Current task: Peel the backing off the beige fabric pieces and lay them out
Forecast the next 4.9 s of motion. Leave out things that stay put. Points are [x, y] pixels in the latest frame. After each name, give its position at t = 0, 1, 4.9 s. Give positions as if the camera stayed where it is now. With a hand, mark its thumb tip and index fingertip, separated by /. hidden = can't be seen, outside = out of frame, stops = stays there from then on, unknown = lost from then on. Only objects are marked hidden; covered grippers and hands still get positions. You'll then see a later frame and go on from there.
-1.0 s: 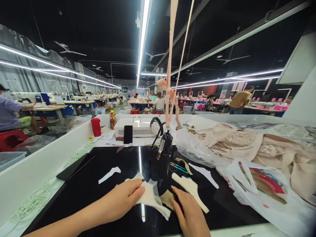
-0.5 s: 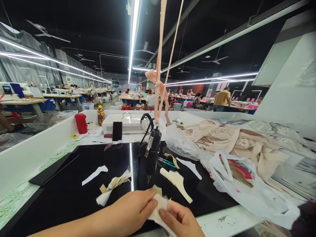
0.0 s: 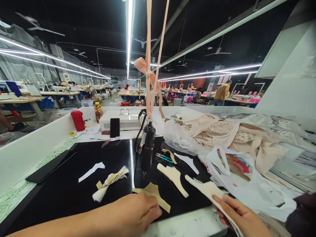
stack of cream fabric pieces: [210, 191] [185, 173] hidden
white pattern piece: [93, 170] [93, 170] [102, 170]
left hand: [160, 212]/[153, 228] [178, 204]/[179, 197] [102, 170]/[96, 170]
right hand: [212, 198]/[213, 207] [191, 176]/[193, 183] unknown

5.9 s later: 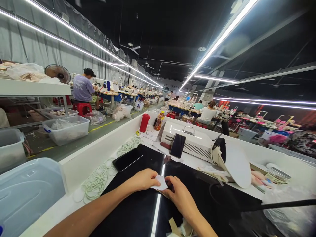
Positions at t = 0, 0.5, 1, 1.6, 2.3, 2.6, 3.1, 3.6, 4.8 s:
tan fabric piece: [163, 192] hidden hidden [159, 187] [159, 186] [160, 186] [158, 180] [165, 183] [159, 181]
white pattern piece: [160, 183] [161, 183] [160, 183] [158, 181] [156, 180] [156, 180] [154, 171] [154, 171] hidden
left hand: [163, 185]/[157, 186] [162, 184]/[156, 185] [159, 180]/[157, 175] [157, 178]/[155, 173] [153, 178]/[151, 174] [155, 176]/[151, 174] [154, 168]/[151, 169] [154, 168]/[151, 169] [158, 177]/[155, 178]
right hand: [165, 191]/[163, 184] [164, 185]/[167, 192] [166, 187]/[166, 183] [163, 183]/[161, 187] [163, 184]/[159, 184] [162, 184]/[158, 182] [162, 186]/[162, 184] [172, 182]/[174, 187] [166, 183]/[166, 182]

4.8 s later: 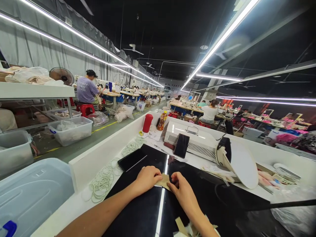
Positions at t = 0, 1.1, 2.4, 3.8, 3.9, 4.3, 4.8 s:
tied bundle of fabric pieces: [189, 228] [189, 228] [210, 204] [205, 189] stops
left hand: [163, 177]/[160, 178] [163, 181]/[167, 183] [163, 173]/[167, 174] [161, 186]/[166, 184] [161, 186]/[166, 183] [163, 189]/[168, 185] [164, 189]/[168, 187]
right hand: [171, 183]/[171, 182] [176, 187]/[170, 188] [206, 199]/[204, 201] [171, 185]/[171, 181] [170, 185]/[171, 180] [172, 185]/[170, 183] [174, 186]/[168, 181]

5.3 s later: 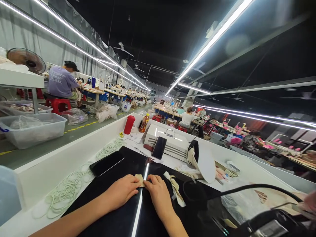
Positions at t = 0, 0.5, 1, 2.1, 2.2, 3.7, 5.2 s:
tan fabric piece: [140, 180] [140, 179] [139, 179] [136, 180] [135, 180] [147, 185] [147, 185]
black smartphone: [107, 163] [107, 163] [107, 163] [113, 161] [114, 160] [133, 183] [131, 176]
left hand: [136, 192]/[142, 189] [136, 191]/[142, 187] [129, 183]/[138, 183] [111, 165]/[109, 159] [111, 165]/[109, 158] [129, 195]/[133, 175] outside
right hand: [148, 186]/[142, 183] [144, 192]/[141, 186] [141, 191]/[140, 185] [140, 191]/[138, 185] [140, 191]/[138, 185] [150, 192]/[144, 192] outside

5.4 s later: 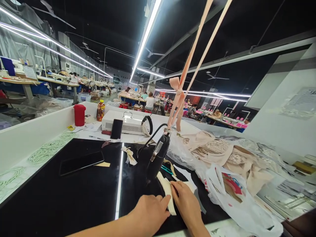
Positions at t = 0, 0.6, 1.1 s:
stack of cream fabric pieces: [190, 186] [183, 186] [187, 187]
left hand: [168, 214]/[168, 200] [169, 202]/[165, 183] [170, 205]/[164, 179]
right hand: [174, 186]/[169, 186] [181, 187]/[178, 187] [190, 186]/[189, 186]

